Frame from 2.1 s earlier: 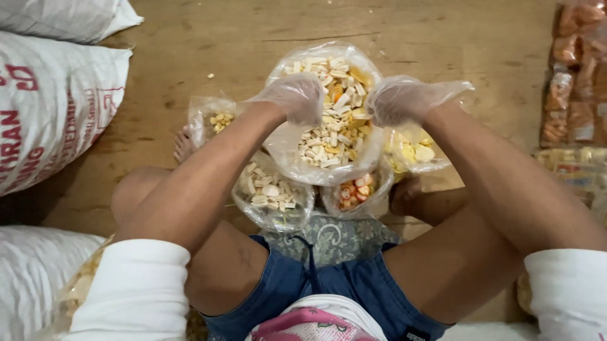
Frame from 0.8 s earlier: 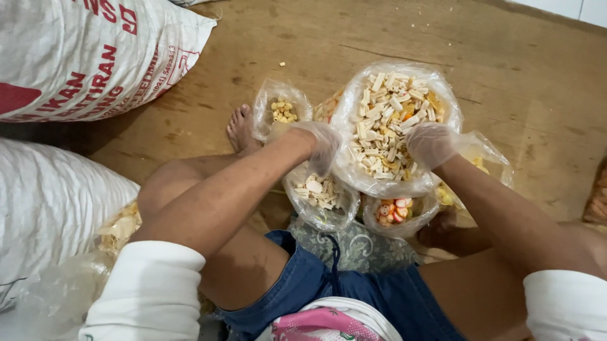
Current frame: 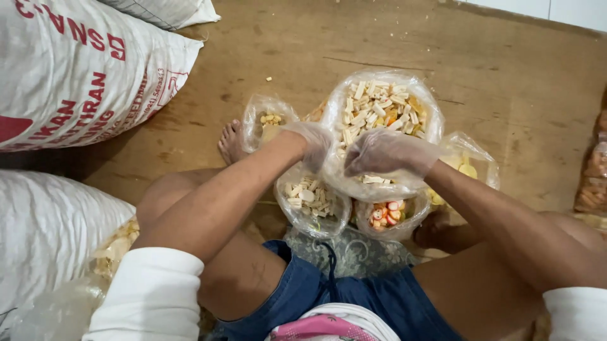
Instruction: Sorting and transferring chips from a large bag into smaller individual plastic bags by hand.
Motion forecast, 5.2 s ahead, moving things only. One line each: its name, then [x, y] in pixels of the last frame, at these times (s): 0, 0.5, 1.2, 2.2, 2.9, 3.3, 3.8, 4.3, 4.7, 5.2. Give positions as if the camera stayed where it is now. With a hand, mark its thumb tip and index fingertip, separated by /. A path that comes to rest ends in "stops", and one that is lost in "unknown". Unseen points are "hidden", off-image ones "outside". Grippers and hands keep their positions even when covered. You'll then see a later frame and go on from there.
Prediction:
left hand: [304, 181]/[308, 159] [309, 164]/[311, 148] [348, 137]/[340, 139] [308, 183]/[316, 168] [374, 137]/[343, 146] [367, 123]/[357, 132] [359, 128]/[352, 138] [322, 165]/[319, 155] [321, 161]/[324, 154] [331, 126]/[325, 138]
right hand: [347, 174]/[350, 170] [358, 142]/[352, 141] [354, 145]/[353, 142] [367, 154]/[364, 154] [352, 142]/[357, 137] [360, 143]/[365, 140] [354, 144]/[355, 143] [357, 149]/[356, 145] [343, 145]/[349, 147] [352, 131]/[355, 133]

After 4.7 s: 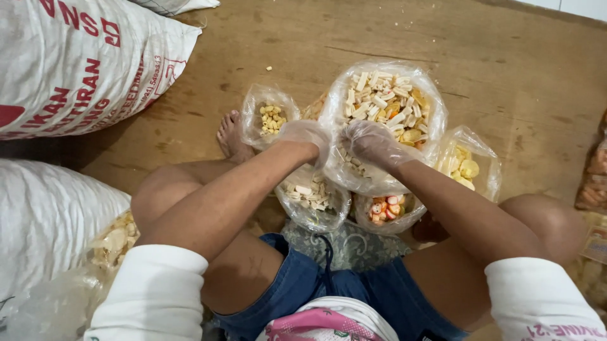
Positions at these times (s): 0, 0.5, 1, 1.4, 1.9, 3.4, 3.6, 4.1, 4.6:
left hand: [320, 156]/[324, 150] [331, 121]/[324, 133] [337, 120]/[333, 117] [323, 141]/[320, 134] [330, 152]/[328, 132] [321, 169]/[324, 139] [330, 170]/[332, 143] [348, 167]/[344, 149] [343, 167]/[341, 145]
right hand: [343, 141]/[348, 142] [352, 126]/[355, 129] [355, 130]/[355, 132] [351, 148]/[341, 147] [349, 140]/[355, 139] [354, 154]/[349, 154] [370, 155]/[360, 157] [360, 162]/[357, 161] [350, 165]/[353, 164]

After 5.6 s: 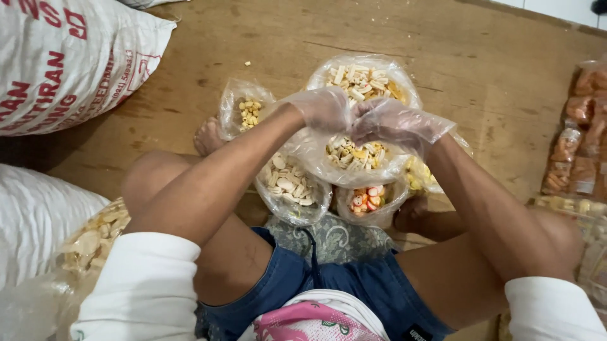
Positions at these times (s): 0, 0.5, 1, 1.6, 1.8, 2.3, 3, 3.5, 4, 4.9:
left hand: [344, 140]/[337, 130] [351, 111]/[343, 116] [339, 122]/[329, 101] [356, 147]/[329, 140] [354, 136]/[327, 137] [346, 157]/[324, 147] [311, 164]/[298, 146] [317, 115]/[309, 113] [333, 133]/[333, 139] [349, 144]/[342, 153]
right hand: [353, 130]/[348, 125] [355, 125]/[357, 114] [359, 122]/[360, 111] [357, 133]/[352, 123] [364, 124]/[359, 114] [368, 124]/[360, 105] [382, 136]/[384, 133] [384, 128]/[393, 128] [451, 140]/[451, 135] [380, 142]/[385, 136]

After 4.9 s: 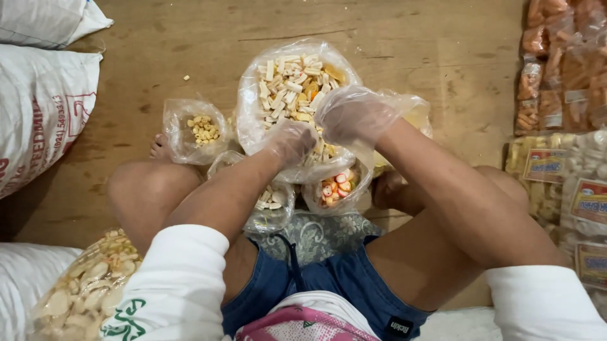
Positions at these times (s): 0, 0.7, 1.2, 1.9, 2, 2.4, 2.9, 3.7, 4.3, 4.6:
left hand: [307, 141]/[303, 151] [300, 129]/[297, 135] [182, 118]/[181, 123] [182, 118]/[177, 114] [186, 115]/[188, 114] [275, 116]/[267, 116] [255, 115]/[251, 115] [196, 122]/[185, 115] [283, 134]/[263, 131] [272, 111]/[257, 110]
right hand: [330, 135]/[336, 126] [328, 136]/[334, 128] [331, 121]/[335, 128] [339, 114]/[341, 117] [337, 109]/[340, 121] [280, 104]/[284, 107] [331, 100]/[335, 102] [337, 134]/[348, 139] [285, 120]/[287, 132] [277, 109]/[277, 115]

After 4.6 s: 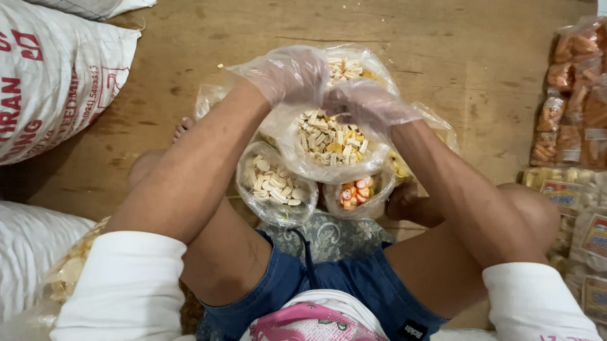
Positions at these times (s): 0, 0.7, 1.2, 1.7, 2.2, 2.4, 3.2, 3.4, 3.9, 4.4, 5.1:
left hand: [319, 100]/[304, 96] [245, 111]/[241, 99] [266, 107]/[259, 97] [278, 109]/[270, 94] [323, 111]/[305, 103] [302, 106]/[291, 99] [236, 113]/[229, 103] [236, 109]/[232, 108] [265, 112]/[258, 109] [310, 105]/[290, 103] [243, 111]/[234, 99]
right hand: [325, 97]/[324, 104] [315, 156]/[326, 153] [319, 154]/[325, 152] [326, 148]/[328, 146] [316, 103]/[322, 119] [322, 113]/[323, 122] [323, 146]/[323, 153] [324, 146]/[328, 154] [324, 131]/[330, 143] [311, 96]/[310, 114] [318, 142]/[320, 147]

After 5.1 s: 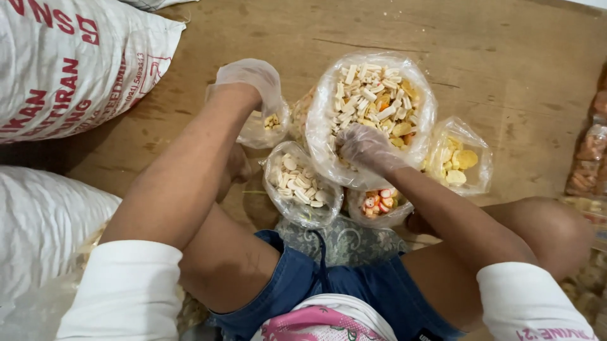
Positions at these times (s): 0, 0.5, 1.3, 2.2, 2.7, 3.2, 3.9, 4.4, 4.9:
left hand: [273, 110]/[265, 97] [285, 119]/[281, 103] [342, 98]/[324, 102] [279, 102]/[274, 94] [277, 109]/[267, 98] [284, 111]/[275, 107] [296, 103]/[300, 110] [319, 94]/[313, 104] [274, 115]/[266, 106]
right hand: [342, 146]/[343, 151] [342, 144]/[349, 150] [346, 101]/[344, 108] [358, 133]/[346, 136] [338, 134]/[341, 139] [333, 132]/[337, 138] [342, 118]/[347, 130] [357, 92]/[353, 103] [341, 143]/[347, 145]

